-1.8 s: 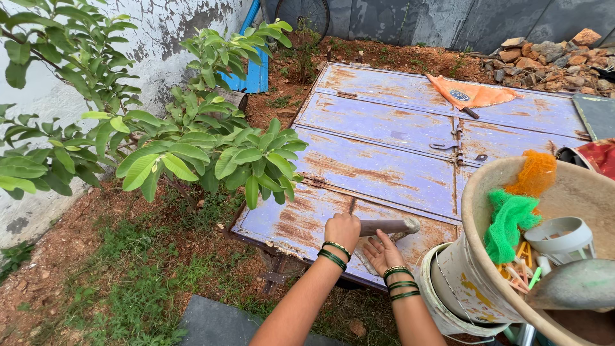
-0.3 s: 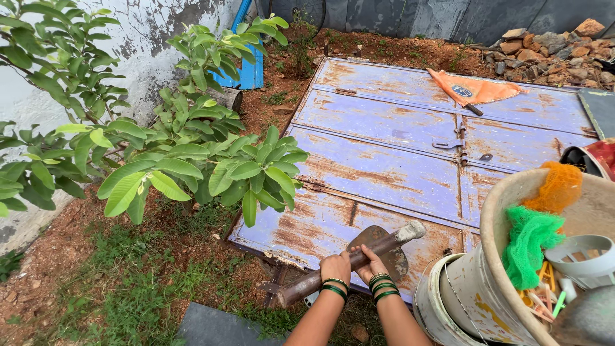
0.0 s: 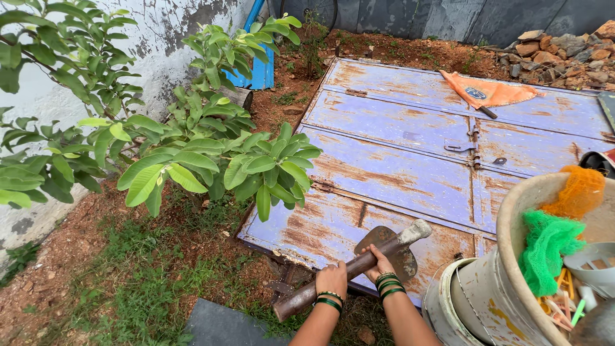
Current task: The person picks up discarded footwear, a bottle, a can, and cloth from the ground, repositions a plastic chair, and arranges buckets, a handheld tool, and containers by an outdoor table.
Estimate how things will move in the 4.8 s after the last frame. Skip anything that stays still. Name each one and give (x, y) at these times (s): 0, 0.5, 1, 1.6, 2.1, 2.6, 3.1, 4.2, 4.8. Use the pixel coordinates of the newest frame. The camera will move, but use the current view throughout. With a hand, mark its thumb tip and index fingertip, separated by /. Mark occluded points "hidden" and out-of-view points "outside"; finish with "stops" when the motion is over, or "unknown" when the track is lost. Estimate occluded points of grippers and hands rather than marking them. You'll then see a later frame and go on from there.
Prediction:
hoe with short wooden handle: (371, 259) (357, 248) (364, 248) (369, 275) (392, 325) outside outside outside outside
left hand: (339, 274)/(338, 270) (304, 319)/(296, 295) (354, 285)/(340, 266) (346, 321)/(337, 290) outside/(366, 329) outside outside outside outside
right hand: (371, 242)/(369, 244) (362, 233)/(361, 232) (360, 244)/(362, 229) (377, 272)/(374, 255) (399, 328)/(395, 305) outside outside outside outside

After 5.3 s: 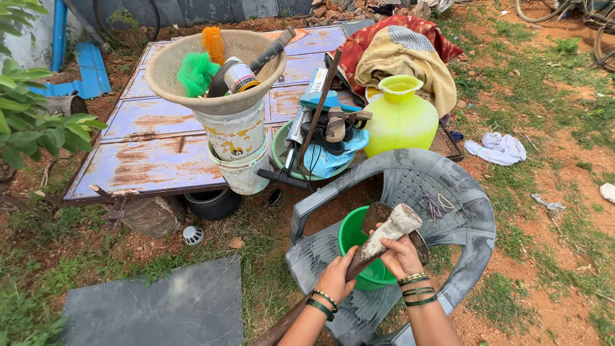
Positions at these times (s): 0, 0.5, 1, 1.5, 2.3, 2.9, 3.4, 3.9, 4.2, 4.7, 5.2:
hoe with short wooden handle: (375, 247) (360, 246) (358, 245) (362, 250) (343, 257) (344, 252) (353, 256) (348, 265) (353, 265) (364, 233) (364, 233)
left hand: (353, 284)/(354, 245) (327, 276)/(329, 256) (332, 265)/(334, 252) (347, 264)/(346, 253) (325, 271)/(323, 263) (330, 271)/(328, 256) (340, 290)/(335, 266) (337, 304)/(322, 275) (337, 303)/(310, 279) (304, 311)/(268, 296) outside/(174, 343)
right hand: (384, 239)/(386, 221) (401, 216)/(394, 211) (386, 213)/(381, 209) (376, 230)/(380, 217) (361, 260)/(354, 242) (364, 281)/(351, 270) (370, 276)/(359, 256) (350, 271)/(347, 242) (339, 268)/(336, 238) (307, 270)/(304, 240) (241, 292)/(244, 259)

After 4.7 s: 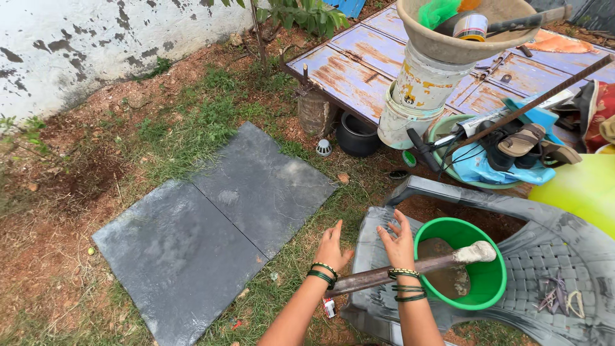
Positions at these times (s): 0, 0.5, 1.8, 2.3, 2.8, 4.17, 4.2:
beige basin filled with tools and netting: (466, 24) (466, 24) (466, 24) (466, 24) (450, 35) stops
left hand: (351, 252)/(339, 218) (291, 211)/(275, 185) (343, 143)/(340, 130) (370, 107)/(370, 98) (407, 58)/(396, 59) (403, 69)/(413, 60) (403, 71)/(414, 62)
right hand: (379, 231)/(396, 212) (328, 196)/(346, 181) (389, 143)/(415, 138) (401, 98)/(437, 89) (407, 81)/(427, 64) (414, 106)/(418, 94) (414, 108)/(419, 96)

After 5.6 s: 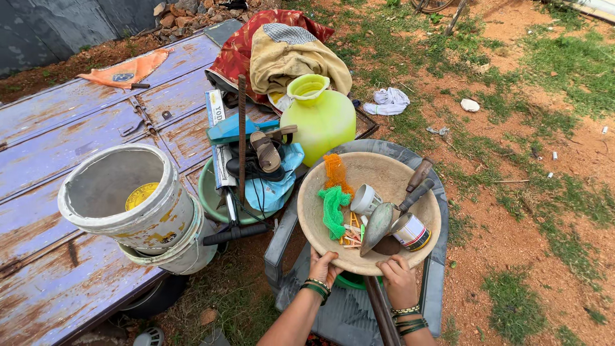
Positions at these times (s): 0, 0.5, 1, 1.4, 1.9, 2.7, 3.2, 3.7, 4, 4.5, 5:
beige basin filled with tools and netting: (369, 212) (371, 215) (378, 219) (379, 218) (314, 192) stops
white paint bucket with yellow lid inside: (125, 197) (125, 197) (125, 197) (125, 197) (125, 197) (169, 180) (155, 172) (161, 158) (167, 157) (153, 143) (172, 137)
dark green bucket with wire handle: hidden hidden hidden hidden hidden hidden (195, 225) (204, 218) (197, 215) (178, 206) (152, 200)
left hand: (335, 253)/(321, 235) (339, 254)/(323, 236) (352, 248)/(333, 224) (350, 241)/(327, 221) (277, 216)/(256, 212) (193, 234)/(171, 239) (195, 224)/(186, 223) (207, 219)/(198, 222) (198, 208)/(192, 206) (177, 191)/(170, 189) (151, 180)/(144, 177)
right hand: (382, 274)/(378, 264) (383, 276)/(378, 265) (370, 285)/(369, 260) (358, 276)/(361, 245) (307, 242)/(308, 208) (197, 212)/(183, 192) (188, 213)/(179, 195) (191, 206)/(186, 190) (198, 205)/(193, 189) (184, 197)/(179, 180) (198, 192)/(201, 173)

